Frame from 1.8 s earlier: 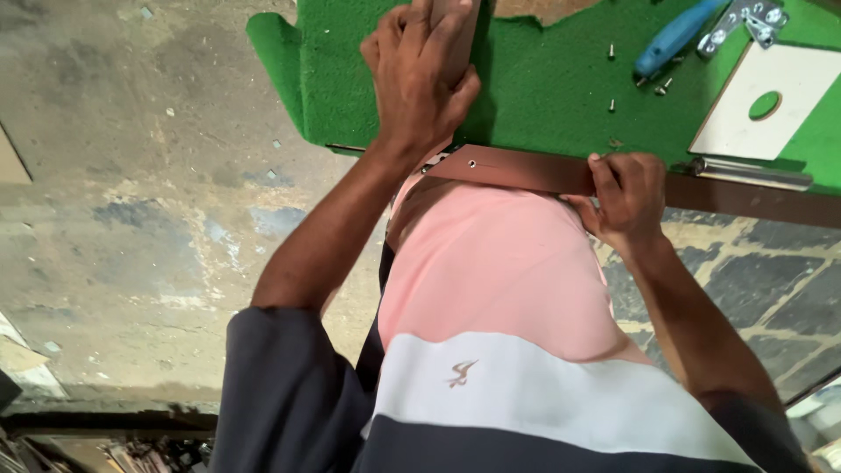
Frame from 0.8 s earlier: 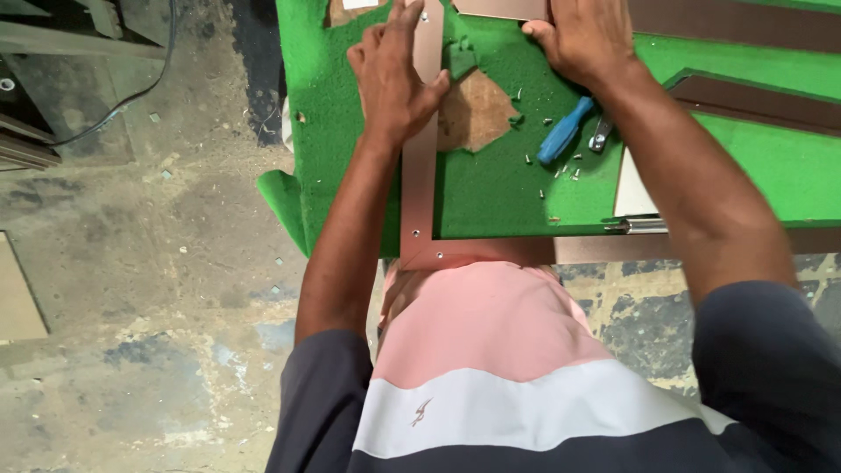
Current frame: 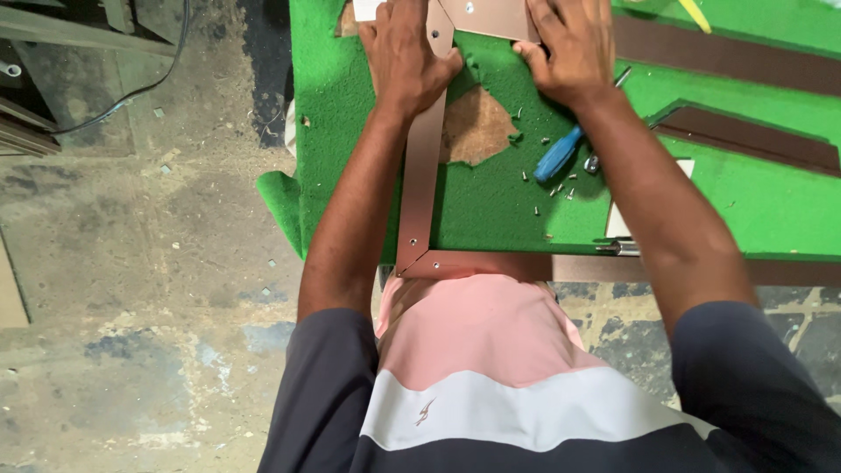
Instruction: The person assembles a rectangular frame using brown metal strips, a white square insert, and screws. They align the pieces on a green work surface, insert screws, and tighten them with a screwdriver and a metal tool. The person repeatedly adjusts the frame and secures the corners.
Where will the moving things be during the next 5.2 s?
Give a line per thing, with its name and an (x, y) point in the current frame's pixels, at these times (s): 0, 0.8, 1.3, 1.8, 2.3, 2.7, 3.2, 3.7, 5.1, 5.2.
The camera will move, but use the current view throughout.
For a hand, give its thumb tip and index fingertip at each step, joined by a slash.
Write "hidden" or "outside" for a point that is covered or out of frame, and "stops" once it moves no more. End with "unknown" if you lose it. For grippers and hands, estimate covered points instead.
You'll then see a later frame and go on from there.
short brown metal strip: (424, 138) (423, 129) (422, 133) (427, 135) (437, 184) (436, 193) (448, 181) (469, 146) (353, 145) (353, 145)
long brown metal strip: (624, 268) (624, 268) (624, 268) (624, 268) (608, 308) (599, 310) (600, 314) (675, 330) stops
long brown metal strip: (657, 46) (660, 42) (659, 46) (636, 106) stops
blue-handled screwdriver: (570, 142) (570, 142) (570, 142) (570, 142) (570, 142) (570, 142) (570, 142) (570, 142) (494, 153) (536, 187)
silver L-shaped corner bracket: (593, 163) (593, 163) (593, 163) (593, 163) (593, 163) (593, 163) (593, 163) (593, 163) (688, 309) (701, 326)
silver L-shaped corner bracket: (642, 181) (642, 181) (642, 181) (642, 181) hidden hidden hidden hidden (692, 315) (700, 333)
left hand: (454, 53)/outside (453, 52)/outside (450, 49)/outside (466, 57)/outside (444, 238)/(450, 196) (439, 237)/(451, 206) (449, 236)/(460, 211) (467, 246)/(474, 219) (512, 192)/(497, 178) (552, 233)/(544, 215)

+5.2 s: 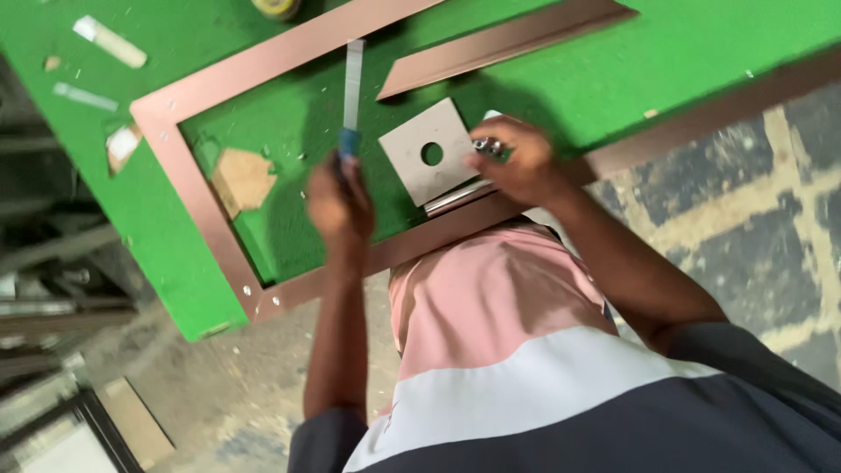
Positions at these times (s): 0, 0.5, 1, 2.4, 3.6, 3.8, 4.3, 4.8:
short brown metal strip: (506, 43) (512, 29) (477, 65) (485, 82) (512, 82) (512, 73) (503, 65) (525, 56)
blue-handled screwdriver: (350, 138) (620, 162) (623, 148) (613, 116) (516, 128) (518, 136) (485, 111) (630, 107)
silver L-shaped corner bracket: (486, 142) (496, 68) (496, 68) (496, 68) (496, 68) (496, 68) hidden hidden
silver L-shaped corner bracket: (497, 148) (483, 86) stops
left hand: (355, 162)/(346, 154) (509, 79)/(496, 29) (474, 64)/(474, 51) (525, 98)/(511, 69) (547, 62)/(537, 62) (550, 53)/(541, 57) (542, 45)/(536, 40) (568, 51)/(558, 35)
right hand: (474, 162)/(476, 139) (605, 161)/(620, 136) (644, 122)/(660, 101) outside/(618, 13) (437, 43)/(469, 73) (427, 62)/(456, 81) (397, 103)/(409, 97) (524, 88)/(537, 93)

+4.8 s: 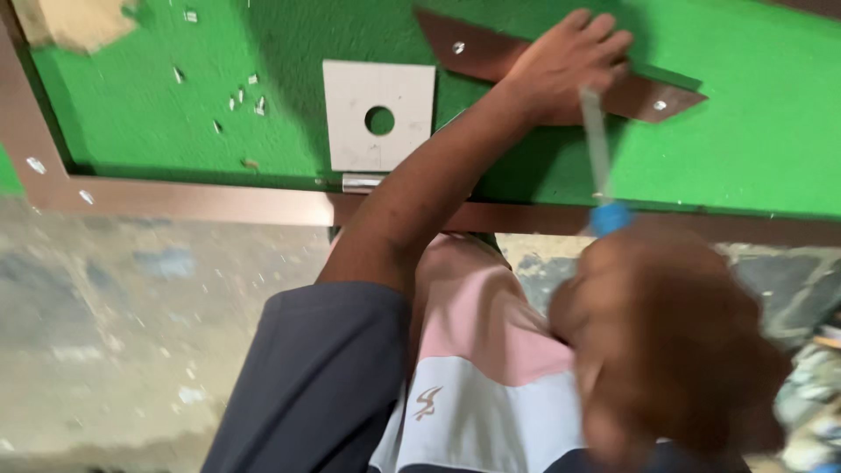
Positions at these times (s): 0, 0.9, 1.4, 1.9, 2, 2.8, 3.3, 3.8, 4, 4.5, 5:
short brown metal strip: (559, 75) (463, 99) (473, 241) (475, 237) (473, 234) (506, 176) (541, 186) (415, 103) (393, 120) (330, 134) (337, 141)
blue-handled screwdriver: (608, 217) (543, 194) (659, 270) (662, 251) (675, 225) (698, 214) (715, 230) (595, 161) (561, 149) (556, 135) (575, 128)
silver L-shaped corner bracket: hidden (488, 163) (702, 213) (650, 203) (649, 196) (720, 152) (733, 180) (507, 95) (389, 50) outside outside
silver L-shaped corner bracket: (634, 307) (634, 307) (634, 307) (634, 307) (634, 307) (634, 307) (634, 307) (634, 307) (523, 228) (508, 219) (532, 216)
left hand: (599, 104)/(603, 75) (517, 112)/(531, 46) (507, 264)/(485, 201) (506, 255)/(497, 196) (508, 243)/(500, 188) (541, 184)/(533, 141) (577, 219)/(545, 170) outside/(431, 1) outside (249, 41)/(274, 53) (248, 71)/(269, 74)
right hand: (554, 249)/(560, 244) (488, 159)/(503, 160) (700, 231)/(679, 239) (649, 210)/(649, 212) (644, 198)/(654, 193) (695, 168)/(710, 139) (701, 182)/(724, 150) (566, 154)/(572, 141) (489, 147)/(482, 131) (486, 141)/(484, 130) (496, 139)/(505, 119)

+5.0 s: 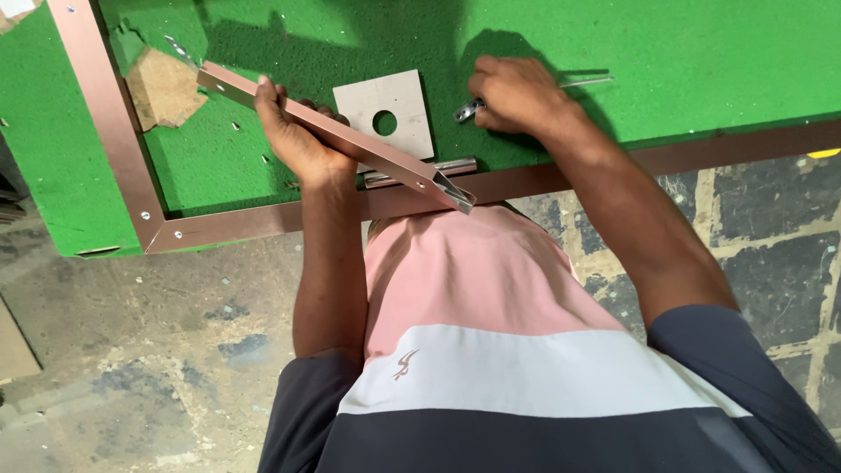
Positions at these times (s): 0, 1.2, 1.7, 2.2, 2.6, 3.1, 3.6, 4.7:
short brown metal strip: (335, 135) (317, 123) (384, 88) (445, 66) (529, 92) (587, 87) (702, 64) outside
blue-handled screwdriver: (549, 87) (545, 181) (505, 223) (619, 287) (632, 325) (593, 292) (679, 300) (784, 282)
silver L-shaped corner bracket: (183, 51) (112, 26) outside outside outside outside outside hidden
silver L-shaped corner bracket: (468, 112) (496, 207) (485, 231) (486, 255) (474, 232) (527, 183) (582, 132) outside
left hand: (255, 83)/(278, 94) (233, 64)/(260, 86) (396, 50)/(385, 43) (470, 72)/(453, 66) (548, 87)/(544, 74) (592, 106)/(571, 95) (686, 94)/(733, 19) outside
right hand: (481, 119)/(483, 98) (505, 225)/(501, 175) (468, 262)/(462, 206) (629, 285)/(618, 271) (696, 303)/(678, 313) (648, 273)/(639, 271) (747, 309)/(745, 304) outside

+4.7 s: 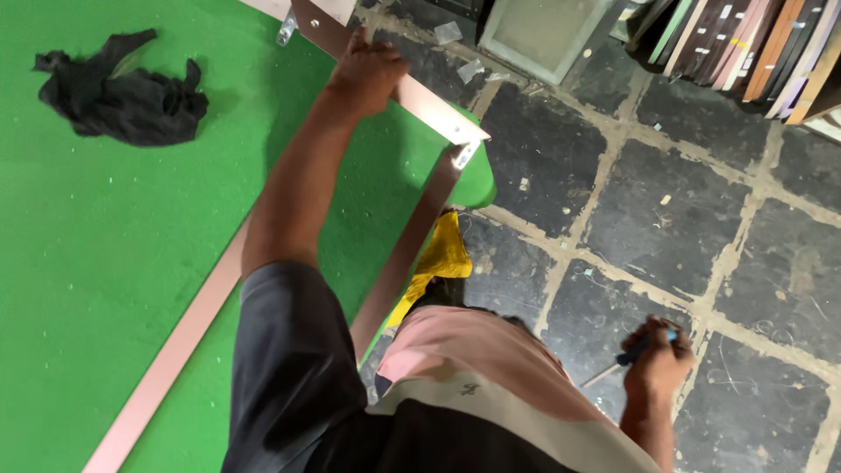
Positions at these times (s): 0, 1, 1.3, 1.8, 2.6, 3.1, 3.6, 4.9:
long brown metal strip: (401, 263) (401, 263) (401, 263) (401, 263) (401, 263) (401, 263) outside outside
short brown metal strip: (385, 76) (261, 237) (230, 276) (199, 287) (202, 263) (204, 299) (360, 375) (360, 375)
blue-handled screwdriver: (627, 357) (562, 269) (511, 268) (484, 276) (465, 278) (460, 272) (453, 308) (381, 458)
silver L-shaped corner bracket: (288, 26) (134, 246) (109, 277) (62, 336) (68, 309) (131, 368) (190, 422) hidden
silver L-shaped corner bracket: (464, 155) (356, 280) (337, 304) (310, 307) (309, 287) (303, 312) (411, 373) (411, 373)
left hand: (381, 85)/(397, 71) (246, 273)/(248, 260) (233, 299)/(229, 290) (245, 317)/(233, 295) (257, 275)/(206, 257) (249, 296)/(190, 284) (421, 444)/(383, 446) (407, 466)/(395, 461)
right hand: (655, 320)/(653, 318) (552, 231)/(553, 229) (490, 234)/(491, 231) (464, 243)/(465, 241) (444, 243)/(444, 238) (445, 239)/(446, 243) (429, 278)/(442, 282) outside/(410, 457)

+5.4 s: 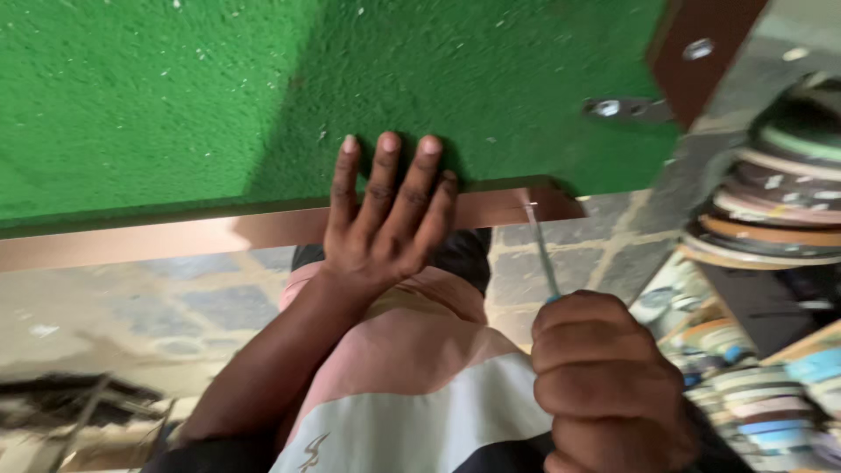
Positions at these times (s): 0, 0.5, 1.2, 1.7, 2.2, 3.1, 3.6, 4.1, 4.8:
long brown metal strip: (263, 230) (285, 203) (233, 269) (182, 293) (43, 242) (43, 242) (43, 242) (43, 242) outside
short brown metal strip: (703, 50) (703, 50) (703, 50) (703, 50) (703, 50) (703, 50) (703, 50) outside outside
blue-handled screwdriver: (553, 300) (555, 291) (662, 369) outside outside (783, 270) hidden hidden hidden
silver L-shaped corner bracket: (627, 109) (627, 109) (627, 109) (627, 109) (627, 109) (627, 109) (627, 109) (610, 85) (625, 33)
left hand: (437, 191)/(435, 174) (441, 176)/(444, 164) (418, 231)/(424, 210) (415, 270)/(416, 225) outside (502, 58)/outside (517, 22)/outside (375, 128)/(334, 43) (366, 152)/(374, 130)
right hand: (517, 455)/(539, 409) (572, 471)/(570, 410) (745, 464)/(708, 424) outside outside outside/(818, 390) unknown

